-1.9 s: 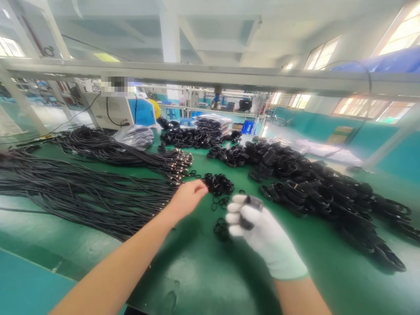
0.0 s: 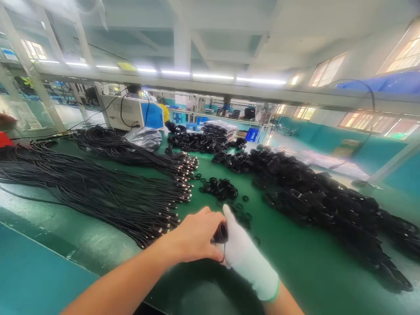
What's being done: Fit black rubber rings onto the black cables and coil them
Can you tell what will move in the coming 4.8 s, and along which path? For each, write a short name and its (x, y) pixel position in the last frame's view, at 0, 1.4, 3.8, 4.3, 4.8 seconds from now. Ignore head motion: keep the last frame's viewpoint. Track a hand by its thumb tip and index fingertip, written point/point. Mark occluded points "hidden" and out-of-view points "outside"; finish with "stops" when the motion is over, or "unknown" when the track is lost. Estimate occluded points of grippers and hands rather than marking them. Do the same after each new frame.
black cable: hidden hidden hidden (106, 227) (165, 233)
left hand: (221, 258)/(225, 230) (216, 217)/(224, 209) (101, 210)/(110, 208) (105, 225)/(114, 227) (146, 215)/(159, 219)

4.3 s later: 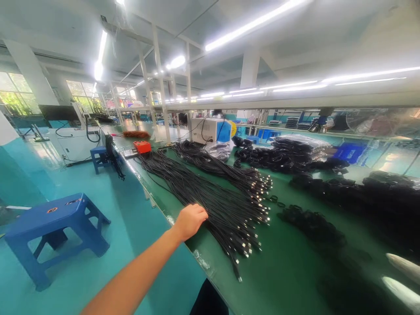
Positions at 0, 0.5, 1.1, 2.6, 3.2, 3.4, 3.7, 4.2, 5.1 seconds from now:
black cable: (205, 219) (283, 252) (346, 285) (390, 295) (374, 307) (374, 303) (352, 311) (360, 295) (348, 307)
left hand: (205, 218)/(209, 221) (262, 227)/(270, 234) (342, 268)/(347, 280) (311, 281)/(311, 296) (294, 250)/(297, 261) (296, 273)/(296, 284) (330, 289)/(322, 286) (287, 268)/(287, 278) unknown

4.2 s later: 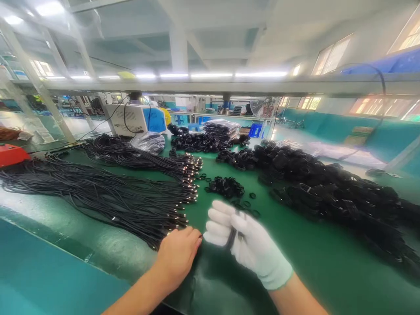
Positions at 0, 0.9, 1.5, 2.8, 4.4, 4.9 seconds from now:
black cable: (233, 234) (215, 253) (217, 239) (206, 260) (210, 259) (210, 252)
right hand: (233, 217)/(220, 208) (217, 238)/(209, 232) (209, 236)/(200, 228) (201, 283)/(193, 305) (199, 289)/(189, 242) (203, 250)/(195, 247)

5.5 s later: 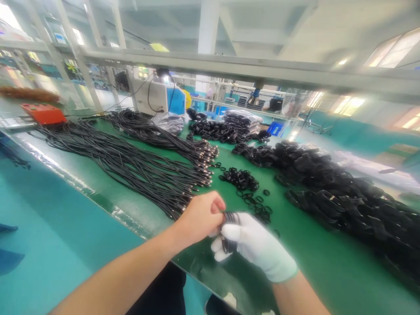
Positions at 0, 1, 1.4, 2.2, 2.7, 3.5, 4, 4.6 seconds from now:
black cable: (230, 232) (233, 223) (230, 226) (231, 225) (274, 211) (266, 211) (268, 215) (251, 214)
black rubber ring: hidden hidden hidden hidden hidden (240, 208) (247, 211) (231, 218)
left hand: (219, 218)/(224, 212) (226, 236)/(226, 231) (217, 214)/(223, 209) (222, 212)/(230, 210) (235, 213)/(237, 216) (240, 209)/(236, 212) (234, 208)/(231, 213) (227, 233)/(237, 215)
right hand: (223, 230)/(211, 228) (227, 213)/(222, 219) (224, 223)/(216, 222) (221, 226)/(218, 223) (276, 199)/(262, 198) (256, 204)/(253, 198) (265, 223)/(250, 213) (240, 227)/(236, 203)

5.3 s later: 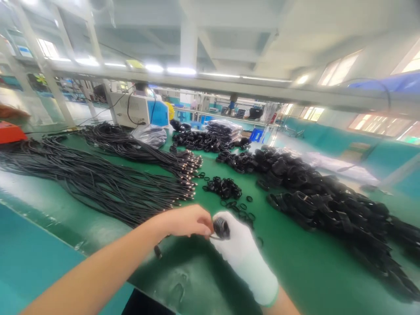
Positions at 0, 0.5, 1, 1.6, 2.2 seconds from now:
black cable: (221, 228) (230, 233) (221, 234) (215, 227) (214, 228)
left hand: (209, 237)/(212, 240) (217, 221)/(217, 217) (215, 217)/(223, 215) (209, 211)/(214, 210) (211, 219)/(219, 209)
right hand: (212, 240)/(213, 220) (224, 253)/(215, 224) (234, 211)/(208, 227) (226, 212)/(207, 220) (223, 212)/(201, 223)

